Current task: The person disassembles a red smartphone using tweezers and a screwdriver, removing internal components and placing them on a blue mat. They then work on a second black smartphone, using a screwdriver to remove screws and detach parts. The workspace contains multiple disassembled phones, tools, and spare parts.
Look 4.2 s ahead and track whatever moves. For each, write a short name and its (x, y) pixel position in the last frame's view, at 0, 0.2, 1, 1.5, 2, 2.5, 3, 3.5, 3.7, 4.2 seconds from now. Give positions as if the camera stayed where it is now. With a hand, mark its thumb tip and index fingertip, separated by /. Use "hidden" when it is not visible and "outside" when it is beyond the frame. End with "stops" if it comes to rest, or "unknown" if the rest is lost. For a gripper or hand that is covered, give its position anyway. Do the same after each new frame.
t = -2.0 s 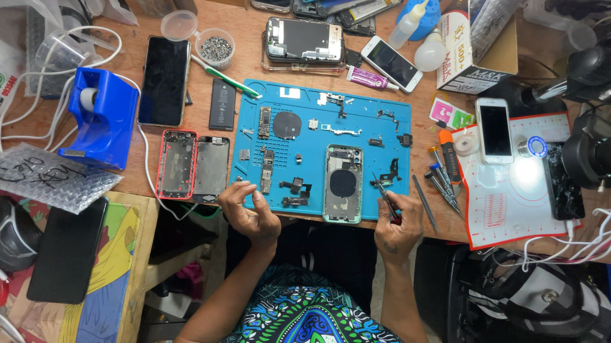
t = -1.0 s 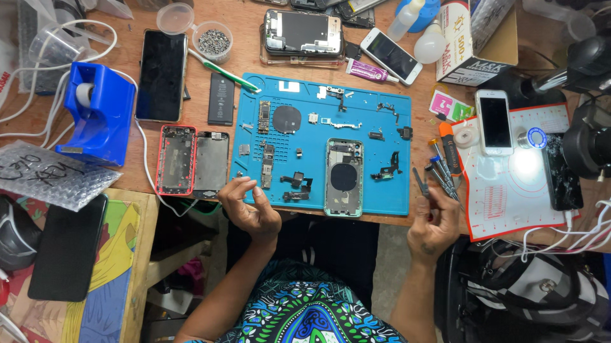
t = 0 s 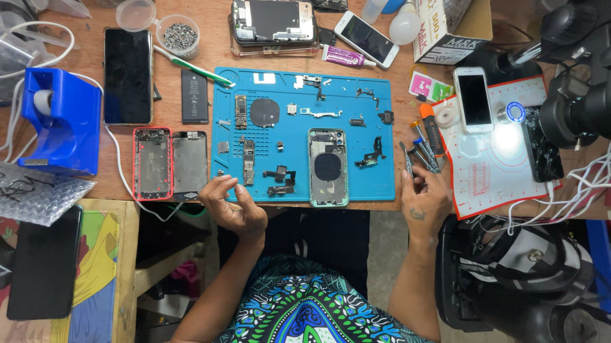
red-capped precision screwdriver: (408, 162) (407, 159) hidden hidden hidden hidden (411, 178) stops
black phone screen assembly: (274, 21) (274, 21) (261, 17) (261, 13) (260, 13) outside (330, 178) (330, 242) (339, 262) (342, 282)
left hand: (238, 188)/(235, 181) (236, 189)/(232, 182) (229, 189)/(225, 182) (228, 183)/(224, 177) (227, 185)/(224, 178) (228, 193)/(221, 186) (240, 238)/(219, 216) (341, 266)/(329, 242) (347, 270)/(342, 246) (347, 289)/(345, 262)
right hand: (403, 173)/(412, 168) (403, 170)/(413, 166) (282, 25)/outside (262, 27)/outside (260, 16)/outside outside (345, 198)/(345, 189) (342, 261)/(340, 247) (365, 274)/(365, 253) (411, 201)/(421, 196)

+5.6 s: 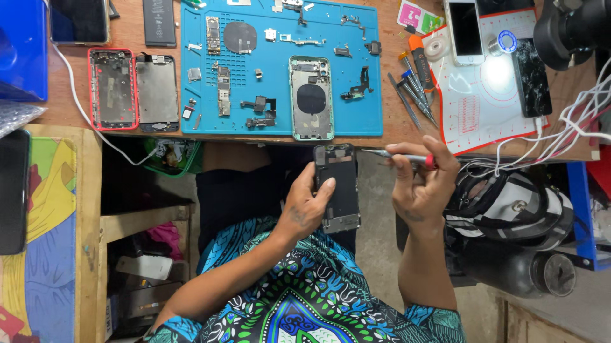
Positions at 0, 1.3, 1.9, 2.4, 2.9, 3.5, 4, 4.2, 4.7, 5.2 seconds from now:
red-capped precision screwdriver: (399, 156) (403, 140) stops
black phone screen assembly: (337, 188) (358, 166) stops
left hand: (333, 180)/(337, 171) (355, 157)/(357, 152) stops
right hand: (397, 158)/(428, 140) (395, 137)/(420, 117) (394, 134)/(419, 114) (393, 131)/(419, 111) (390, 136)/(410, 116) (384, 140)/(425, 108) (394, 130)/(426, 98) (389, 141)/(420, 102) (397, 136)/(425, 102) (395, 136)/(425, 102)

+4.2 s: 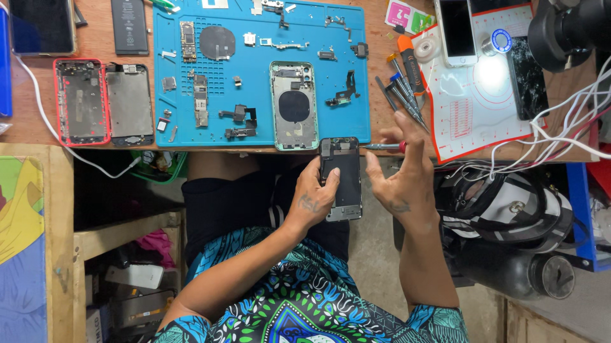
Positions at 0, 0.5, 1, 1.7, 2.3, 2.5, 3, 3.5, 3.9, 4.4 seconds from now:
red-capped precision screwdriver: (385, 146) (389, 148) (388, 148) (392, 131) (382, 148) (379, 148) (378, 146) (378, 142) (378, 141) (381, 137)
right hand: (370, 156)/(400, 117) (379, 151)/(406, 115) (376, 151)/(405, 117) (387, 131)/(406, 126) (383, 154)/(380, 137) (378, 153)/(367, 132) (368, 148)/(365, 129) (368, 145)/(362, 121) (370, 141)/(358, 120) (377, 138)/(369, 122)

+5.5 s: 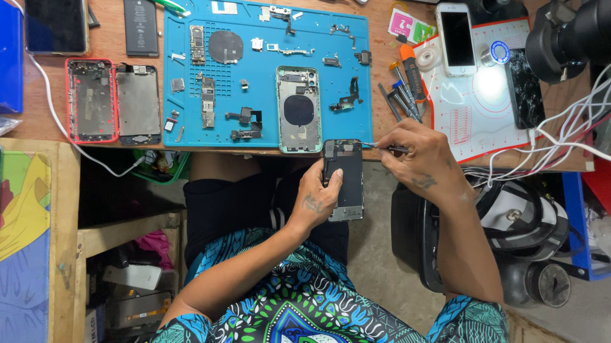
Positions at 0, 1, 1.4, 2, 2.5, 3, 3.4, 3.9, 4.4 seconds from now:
red-capped precision screwdriver: (387, 147) (377, 143) (374, 140) (379, 143) (380, 142) (392, 131) (381, 143) (379, 151) (373, 146)
right hand: (383, 152)/(380, 145) (369, 143)/(384, 145) (368, 140)/(381, 139) (369, 151)/(377, 132) (377, 148)/(373, 140) (388, 136)/(390, 126) (377, 145)/(377, 130) (379, 156)/(362, 130) (367, 143)/(356, 124)

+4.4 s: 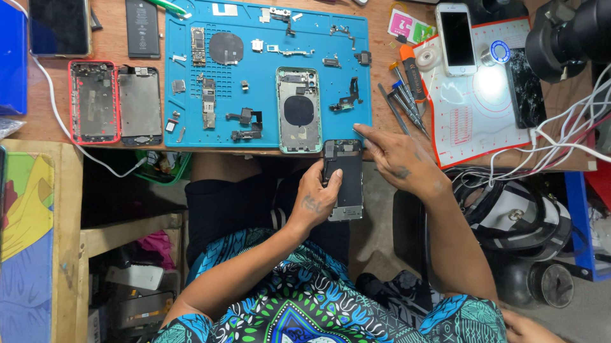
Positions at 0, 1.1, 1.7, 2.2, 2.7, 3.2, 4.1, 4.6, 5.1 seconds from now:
red-capped precision screwdriver: (372, 146) (379, 132) (380, 148) (369, 148) (372, 144) (367, 148) (356, 146) stops
right hand: (366, 142)/(355, 124) (375, 130)/(366, 117) (369, 154)/(371, 144) (358, 155)/(364, 147) (359, 149)/(367, 141) (355, 154)/(362, 146) (362, 152)/(346, 138) (342, 151)/(359, 135) (358, 162)/(355, 144)

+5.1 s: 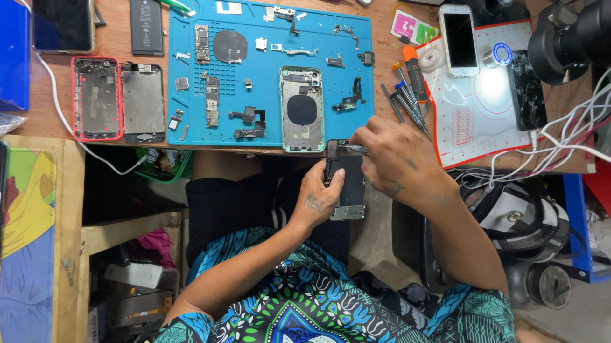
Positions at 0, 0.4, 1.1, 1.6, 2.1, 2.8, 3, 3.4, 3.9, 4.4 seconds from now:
red-capped precision screwdriver: (361, 148) (366, 147) (370, 148) (364, 149) (358, 149) (389, 138) (380, 146) (378, 146) (371, 147) (371, 141)
right hand: (363, 162)/(360, 144) (365, 155)/(365, 147) (367, 159)/(366, 148) (353, 156)/(365, 146) (363, 161)/(357, 153) (387, 144)/(389, 133) (377, 151)/(377, 139) (379, 153)/(371, 134) (366, 149)/(351, 127) (359, 142)/(349, 128)

